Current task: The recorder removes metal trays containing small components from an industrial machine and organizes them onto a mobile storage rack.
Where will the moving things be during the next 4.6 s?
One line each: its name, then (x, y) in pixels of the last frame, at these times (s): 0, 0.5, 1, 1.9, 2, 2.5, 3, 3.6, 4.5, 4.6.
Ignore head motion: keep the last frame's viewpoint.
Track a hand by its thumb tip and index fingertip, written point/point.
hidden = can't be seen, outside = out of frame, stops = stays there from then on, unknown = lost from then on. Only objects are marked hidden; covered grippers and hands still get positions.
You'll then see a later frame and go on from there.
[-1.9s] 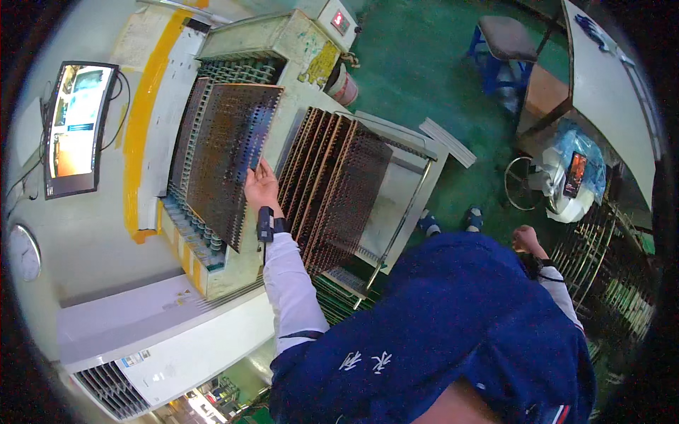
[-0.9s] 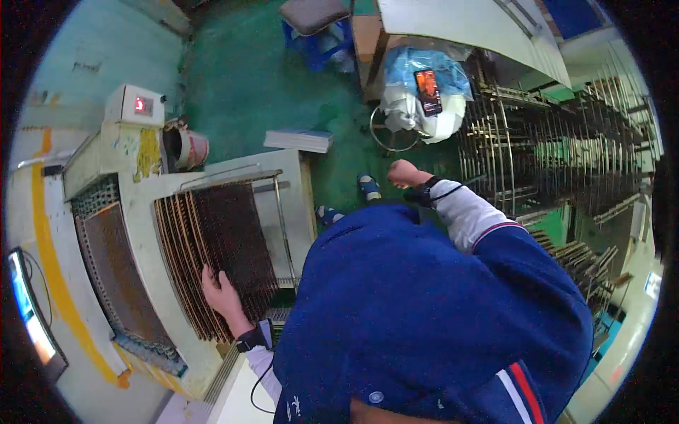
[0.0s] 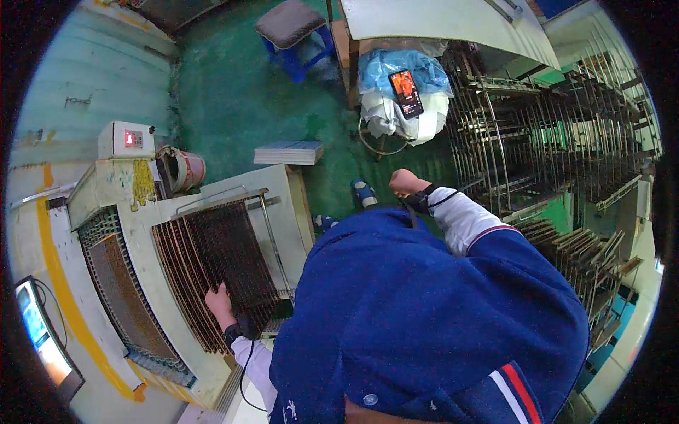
brown perforated panel: (233, 265) (236, 266) (236, 263) (236, 267) (236, 266) (236, 267) (236, 266) (190, 309) (156, 315) (155, 315)
left hand: (221, 285)/(219, 285) (222, 284)/(221, 285) (223, 283)/(219, 285) (222, 284)/(220, 284) (222, 283)/(219, 283) (222, 284)/(219, 283) (222, 284)/(219, 284) (186, 352)/(180, 348) (185, 349)/(179, 341) (184, 348)/(178, 340)
right hand: (394, 194)/(394, 191) (397, 187)/(398, 189) (396, 185)/(397, 187) (395, 189)/(396, 190) (396, 190)/(397, 191) (395, 186)/(395, 191) (395, 187)/(395, 191) (384, 184)/(387, 185) (380, 169)/(383, 172) (380, 169)/(385, 173)

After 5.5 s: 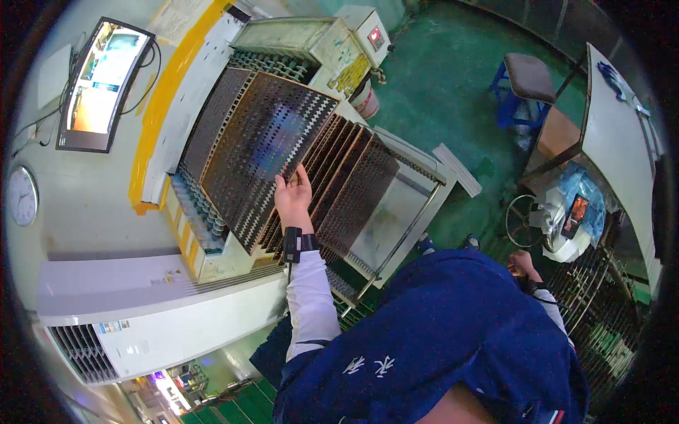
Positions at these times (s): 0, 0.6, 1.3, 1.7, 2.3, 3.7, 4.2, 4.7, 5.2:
brown perforated panel: (263, 151) (256, 146) (250, 143) (340, 131) stops
left hand: (277, 177)/(288, 167) (273, 173)/(284, 165) (269, 168)/(281, 160) (288, 174)/(301, 169) (332, 212)/(327, 205) stops
right hand: (511, 257)/(512, 259) (511, 259)/(512, 259) (509, 259)/(512, 261) (506, 259)/(507, 260) (504, 261)/(507, 263) (512, 274)/(513, 271) stops

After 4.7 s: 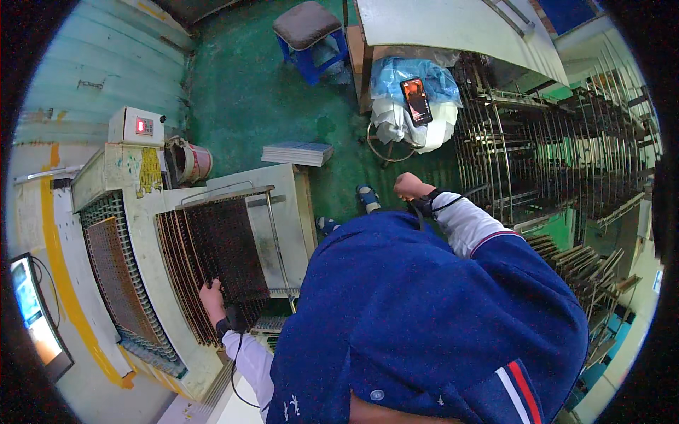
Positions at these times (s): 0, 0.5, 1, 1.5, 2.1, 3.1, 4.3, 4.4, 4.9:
brown perforated panel: (228, 262) (229, 261) (228, 263) (229, 261) (229, 261) (228, 263) (153, 291) (159, 302) (148, 295)
left hand: (216, 280)/(213, 279) (216, 280)/(215, 280) (216, 282)/(214, 281) (216, 281)/(215, 280) (216, 281)/(214, 278) (213, 281)/(212, 282) (183, 348)/(182, 334) (192, 350)/(190, 339) (181, 329)/(177, 321)
right hand: (397, 190)/(399, 194) (400, 190)/(399, 194) (399, 189)/(399, 192) (399, 190)/(400, 193) (398, 189)/(398, 191) (395, 190)/(395, 193) (391, 180)/(391, 177) (387, 184)/(389, 181) (386, 177)/(393, 176)

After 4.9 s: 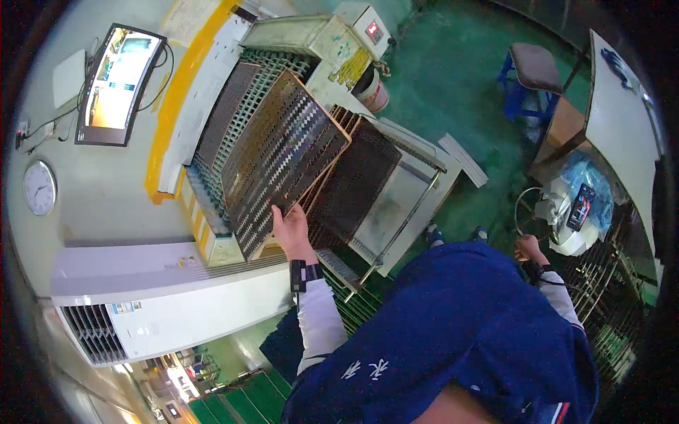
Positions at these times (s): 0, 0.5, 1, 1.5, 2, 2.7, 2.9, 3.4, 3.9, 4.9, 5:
brown perforated panel: (282, 159) (273, 141) (264, 136) (259, 135) (268, 123) stops
left hand: (272, 208)/(276, 199) (280, 170)/(289, 162) (276, 158)/(286, 151) (272, 159)/(283, 151) (275, 153)/(290, 149) (332, 201)/(322, 186) (334, 205)/(317, 189) (337, 208)/(320, 190) (336, 208)/(322, 191) (323, 193)/(319, 195) (324, 191)/(317, 193)
right hand: (515, 241)/(519, 245) (518, 253)/(521, 255) (515, 255)/(516, 256) (515, 251)/(516, 252) (516, 246)/(517, 249) (513, 246)/(515, 249) (512, 251)/(515, 253) (513, 261)/(514, 262) (516, 256)/(514, 260) (513, 259)/(512, 263) (513, 261)/(512, 263)

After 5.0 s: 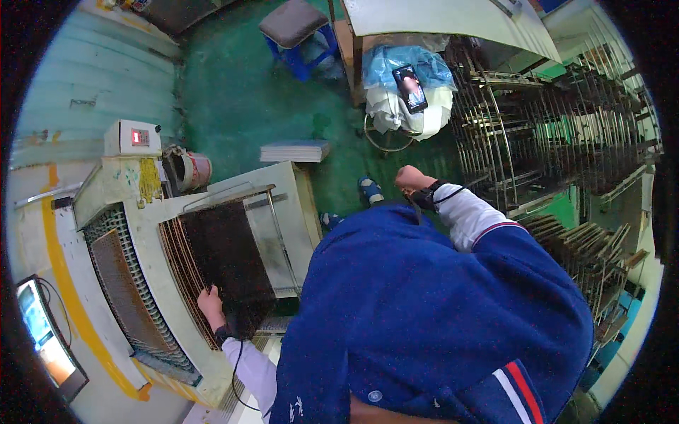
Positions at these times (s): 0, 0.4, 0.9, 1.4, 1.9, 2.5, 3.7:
brown perforated panel: (225, 265) (203, 278) (148, 326) (164, 307) (169, 303) (163, 301) (151, 296)
left hand: (214, 287)/(211, 292) (183, 310)/(184, 317) (171, 385)/(171, 376) (198, 356)/(195, 348) (204, 333)/(202, 326) (196, 318)/(196, 308) (181, 307)/(182, 293)
right hand: (399, 182)/(400, 184) (394, 184)/(394, 182) (379, 183)/(381, 182) (383, 176)/(381, 172) (383, 170)/(387, 171) (387, 168)/(393, 172) (394, 185)/(395, 182)

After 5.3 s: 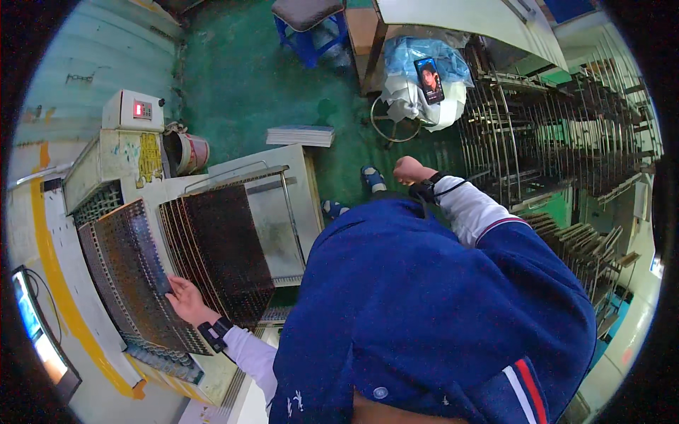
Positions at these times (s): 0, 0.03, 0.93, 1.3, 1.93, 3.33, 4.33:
left hand: (166, 295)/(166, 280) (166, 295)/(166, 280) (160, 298)/(161, 282) (176, 288)/(180, 275) (217, 277)/(209, 276) stops
right hand: (398, 174)/(398, 176) (398, 174)/(398, 176) (398, 177)/(400, 177) (399, 175)/(401, 175) (396, 170)/(400, 171) (415, 170)/(418, 174) (414, 170)/(415, 173)

